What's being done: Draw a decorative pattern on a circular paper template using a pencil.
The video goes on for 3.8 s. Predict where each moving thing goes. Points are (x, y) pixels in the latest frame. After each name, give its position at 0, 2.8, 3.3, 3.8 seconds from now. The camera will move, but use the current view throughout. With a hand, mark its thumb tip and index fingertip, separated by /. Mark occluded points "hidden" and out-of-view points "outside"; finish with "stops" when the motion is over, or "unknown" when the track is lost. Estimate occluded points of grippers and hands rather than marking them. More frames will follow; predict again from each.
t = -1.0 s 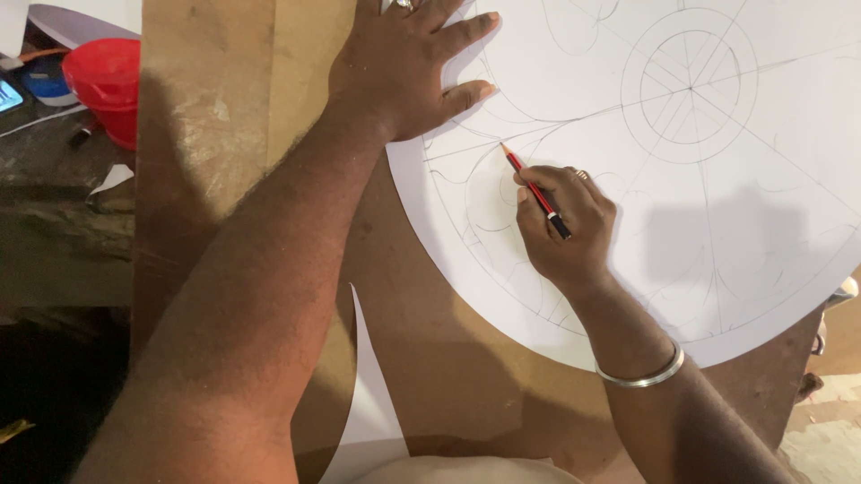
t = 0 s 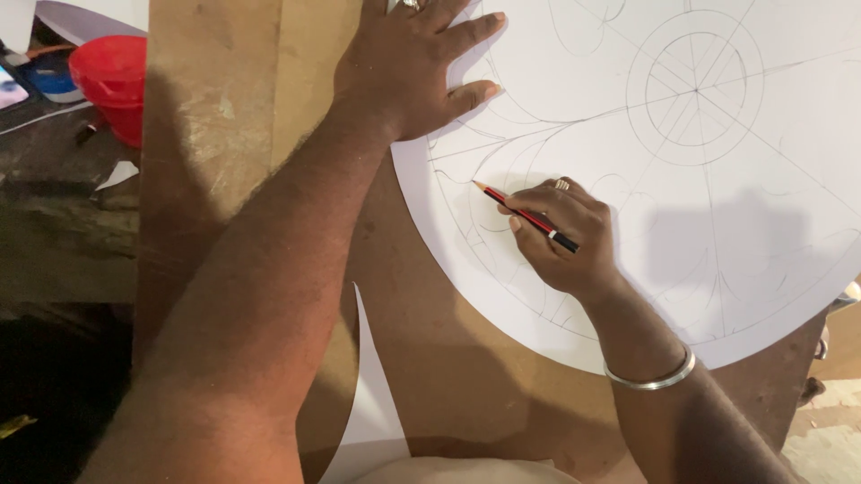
white circular paper template: (675, 137) (651, 217) (590, 248) (580, 272)
left hand: (492, 92)/(490, 14) (520, 23)/outside (479, 92)/(481, 9) (472, 111)/(470, 22)

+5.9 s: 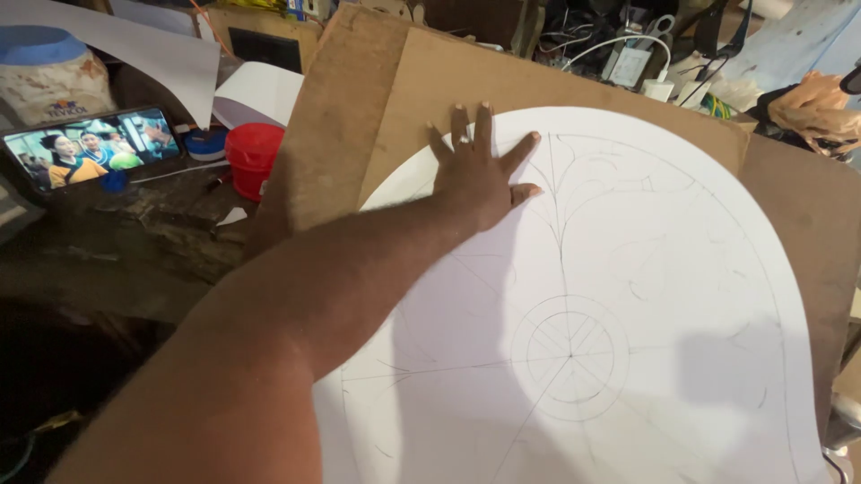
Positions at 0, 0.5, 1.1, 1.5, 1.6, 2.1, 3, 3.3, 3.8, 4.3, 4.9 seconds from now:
red and black pencil: hidden hidden (576, 338) (571, 322) (557, 332) (563, 336) (563, 341) (577, 342) (617, 287) (624, 292) (628, 290)
white circular paper template: (570, 340) (515, 345) (499, 338) (496, 345) (496, 345) (500, 349) (498, 360) (508, 362) stops
left hand: (539, 195)/(536, 133) (544, 240)/(557, 175) (537, 246)/(558, 184) (538, 257)/(566, 200) (541, 259)/(571, 204) (558, 255)/(584, 207) (497, 286)/(518, 240) (500, 286)/(518, 237) stops

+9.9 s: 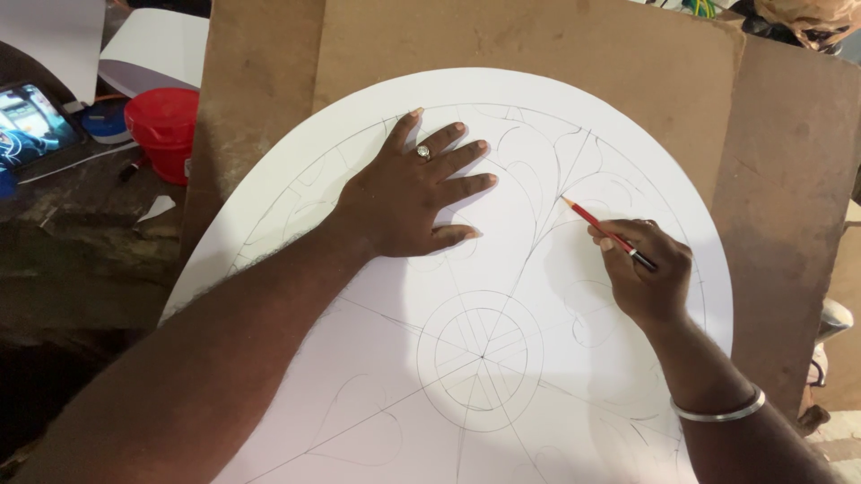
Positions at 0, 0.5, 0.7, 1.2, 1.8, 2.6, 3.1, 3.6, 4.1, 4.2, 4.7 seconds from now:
red and black pencil: (609, 234) (616, 225) (616, 225) (616, 224) (624, 220) (623, 222) (620, 229) (611, 239) (610, 253) (611, 256) (611, 261)
right hand: (607, 234)/(605, 224) (611, 229)/(609, 220) (611, 229)/(611, 219) (617, 226)/(618, 215) (623, 222)/(624, 211) (619, 224)/(620, 214) (616, 234)/(613, 227) (613, 245)/(606, 233) (610, 260)/(604, 249) (609, 262)/(605, 251) (612, 270)/(604, 257)

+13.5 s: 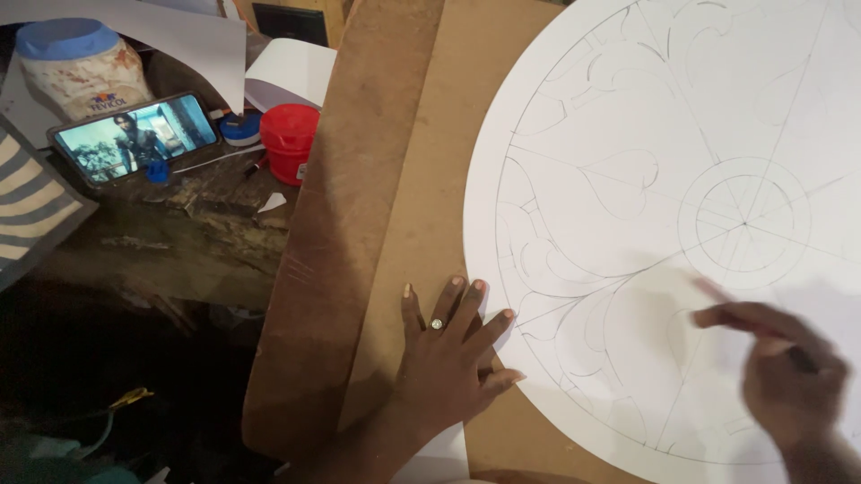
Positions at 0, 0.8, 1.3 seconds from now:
red and black pencil: (753, 323) (611, 270) (610, 258)
right hand: (762, 330)/(731, 312) (604, 269)/(600, 258) (599, 255)/(597, 245)

